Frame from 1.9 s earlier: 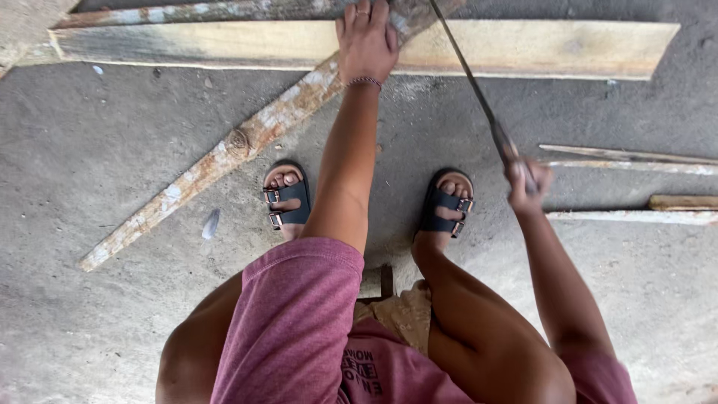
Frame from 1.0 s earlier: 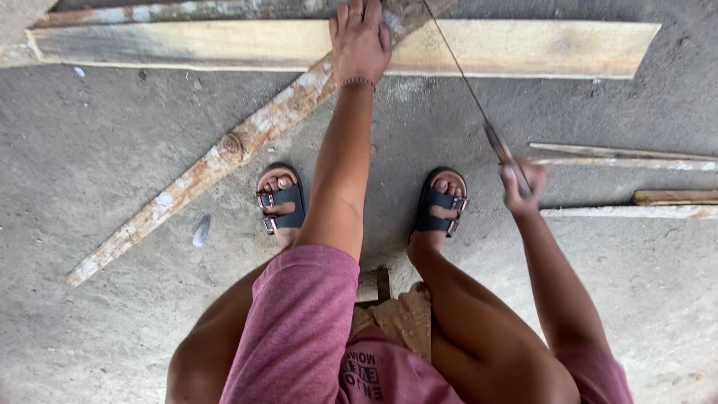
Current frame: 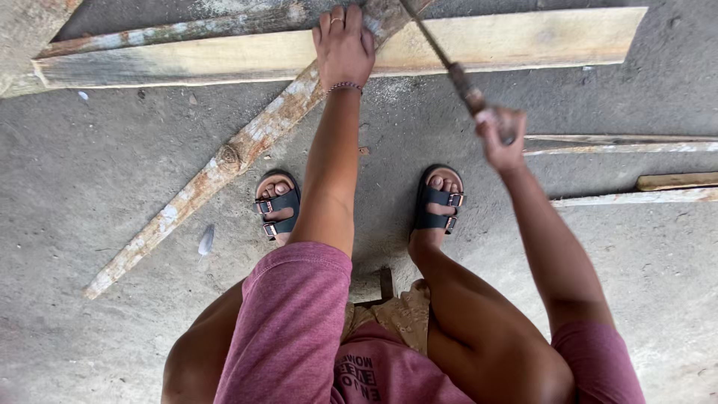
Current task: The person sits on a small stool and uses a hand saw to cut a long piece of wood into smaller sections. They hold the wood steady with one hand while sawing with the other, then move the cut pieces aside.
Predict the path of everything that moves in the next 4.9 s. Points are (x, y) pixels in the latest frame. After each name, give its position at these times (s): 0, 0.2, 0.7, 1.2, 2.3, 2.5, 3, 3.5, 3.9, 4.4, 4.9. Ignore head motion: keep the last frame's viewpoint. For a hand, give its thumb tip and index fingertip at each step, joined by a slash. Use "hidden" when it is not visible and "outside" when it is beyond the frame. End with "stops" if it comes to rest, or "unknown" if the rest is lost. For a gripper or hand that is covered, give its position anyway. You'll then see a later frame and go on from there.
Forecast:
hand saw with wooden handle: (438, 52) (468, 102) (455, 80) (444, 66) (430, 47) (455, 95) (445, 58) (437, 50) (451, 76) (469, 101) (469, 118)
long tapered bark-covered plank: (280, 114) (285, 120) (285, 116) (284, 114) (280, 118) (286, 134) (285, 110) (284, 115) (284, 117) (286, 118) (286, 124)
left hand: (362, 33)/(356, 13) (365, 34)/(358, 17) (367, 37)/(360, 19) (367, 35)/(360, 17) (368, 35)/(360, 18) (370, 42)/(360, 21) (371, 38)/(365, 21) (368, 38)/(362, 17) (366, 38)/(363, 21) (367, 40)/(362, 29) (365, 40)/(361, 28)
right hand: (487, 121)/(495, 125) (523, 185)/(526, 204) (501, 156)/(505, 177) (489, 148)/(496, 158) (478, 116)/(490, 117) (504, 178)/(510, 193) (485, 145)/(493, 163) (477, 127)/(483, 143) (495, 146)/(499, 167) (509, 170)/(506, 192) (517, 187)/(518, 207)

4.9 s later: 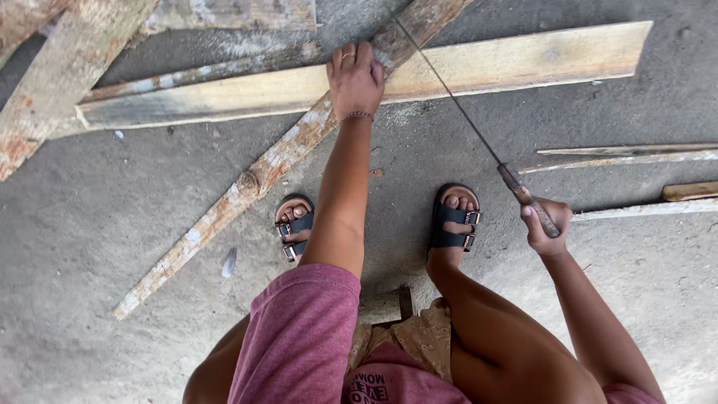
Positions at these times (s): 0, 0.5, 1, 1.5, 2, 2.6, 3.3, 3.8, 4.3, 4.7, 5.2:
hand saw with wooden handle: (475, 129) (473, 125) (459, 101) (434, 68) (447, 74) (439, 73) (450, 94) (444, 97) (466, 151) (452, 107) (442, 88)
long tapered bark-covered plank: (297, 143) (297, 144) (298, 134) (293, 134) (296, 137) (295, 139) (292, 128) (294, 129) (294, 127) (291, 119) (291, 121)
left hand: (369, 61)/(365, 49) (370, 56)/(366, 42) (374, 55)/(369, 41) (370, 59)/(365, 48) (372, 56)/(368, 45) (369, 60)/(365, 49) (386, 65)/(382, 52) (380, 66)/(377, 56) (380, 67)/(377, 55) (379, 71)/(375, 55) (382, 64)/(379, 45)
right hand: (526, 196)/(529, 216) (520, 202)/(519, 205) (502, 185)/(510, 200) (487, 156)/(499, 161) (490, 148)/(501, 158) (486, 147)/(496, 164) (479, 169)/(472, 176) (473, 170)/(468, 167) (500, 231)/(496, 233) (486, 192)/(488, 203) (476, 163)/(480, 176)

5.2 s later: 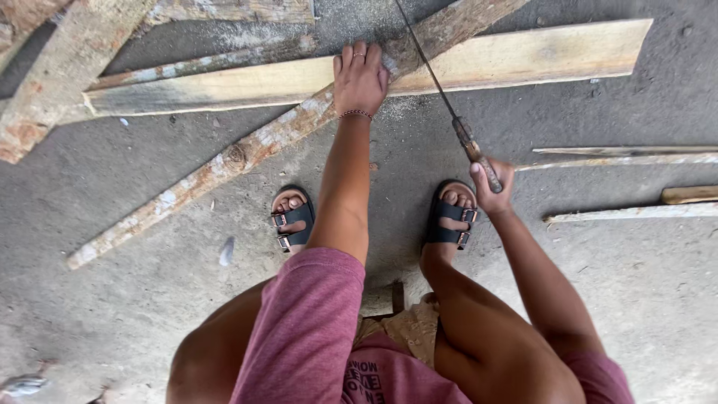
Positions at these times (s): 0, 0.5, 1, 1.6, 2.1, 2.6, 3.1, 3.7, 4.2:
hand saw with wooden handle: (439, 86) (434, 80) (454, 104) (432, 72) (457, 106) (468, 136) (470, 141) (467, 136) (453, 101)
right hand: (475, 160)/(480, 173) (476, 156)/(486, 172) (496, 183)/(496, 197) (480, 156)/(483, 172) (500, 185)/(497, 196) (510, 209)/(507, 214) (508, 212)/(507, 225) (504, 213)/(508, 225) (493, 188)/(492, 196)

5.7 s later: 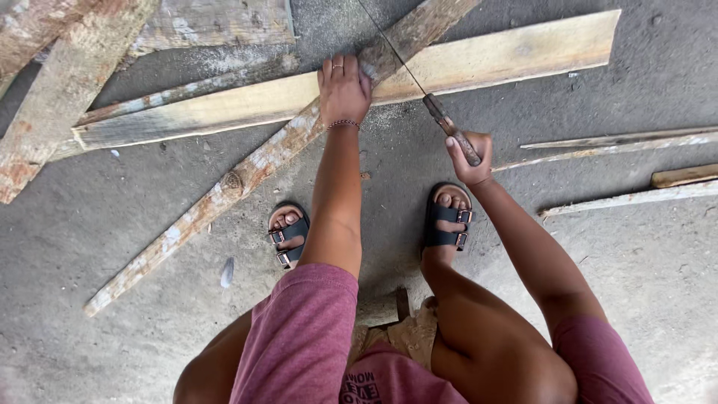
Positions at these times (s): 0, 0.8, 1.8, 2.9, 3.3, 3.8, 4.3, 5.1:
hand saw with wooden handle: (406, 67) (438, 103) (413, 66) (441, 107) (454, 131) (435, 106) (402, 57) (448, 136)
right hand: (448, 142)/(463, 158) (477, 182)/(487, 196) (459, 143)/(472, 144) (478, 186)/(483, 187) (494, 210)/(496, 217) (473, 183)/(482, 196) (442, 135)/(449, 150) (483, 208)/(484, 218)

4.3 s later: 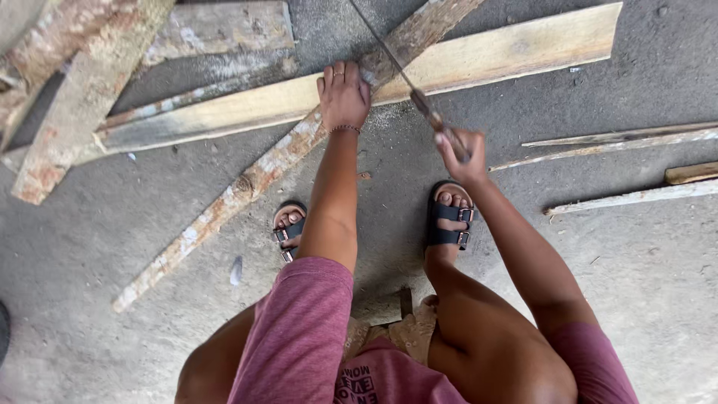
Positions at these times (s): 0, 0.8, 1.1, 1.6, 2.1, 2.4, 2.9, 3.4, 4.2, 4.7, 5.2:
hand saw with wooden handle: (396, 65) (444, 140) (392, 68) (398, 80) (428, 104) (418, 90) (433, 119) (394, 67) (460, 134) (396, 66) (415, 84)
right hand: (439, 139)/(447, 153) (481, 209)/(483, 220) (442, 138)/(452, 151) (442, 151)/(452, 164) (472, 170)/(477, 186) (463, 165)/(468, 175) (481, 191)/(486, 202) (444, 138)/(453, 152) (511, 200)/(511, 211) (441, 143)/(456, 154) (440, 156)/(449, 160)

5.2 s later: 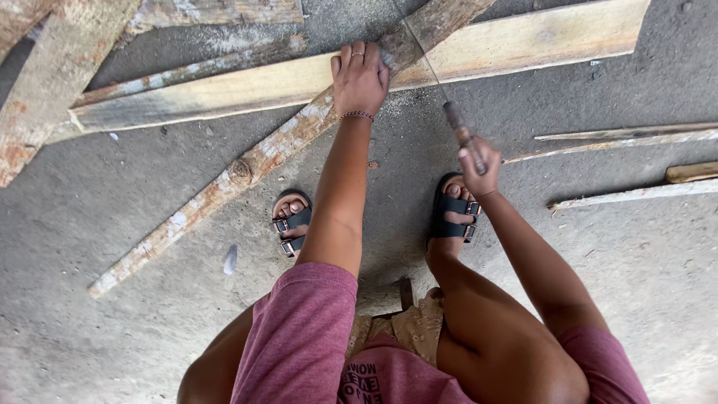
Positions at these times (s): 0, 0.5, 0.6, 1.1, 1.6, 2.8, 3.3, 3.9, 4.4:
hand saw with wooden handle: (433, 74) (452, 115) (465, 138) (446, 106) (421, 67) (433, 81) (416, 58) (426, 68) (417, 53)
right hand: (456, 152)/(464, 155) (491, 193)/(500, 205) (502, 216)/(503, 217) (484, 182)/(488, 194) (464, 147)/(473, 157) (476, 164)/(483, 176) (452, 140)/(464, 150) (472, 151)/(478, 161) (457, 133)/(468, 146)

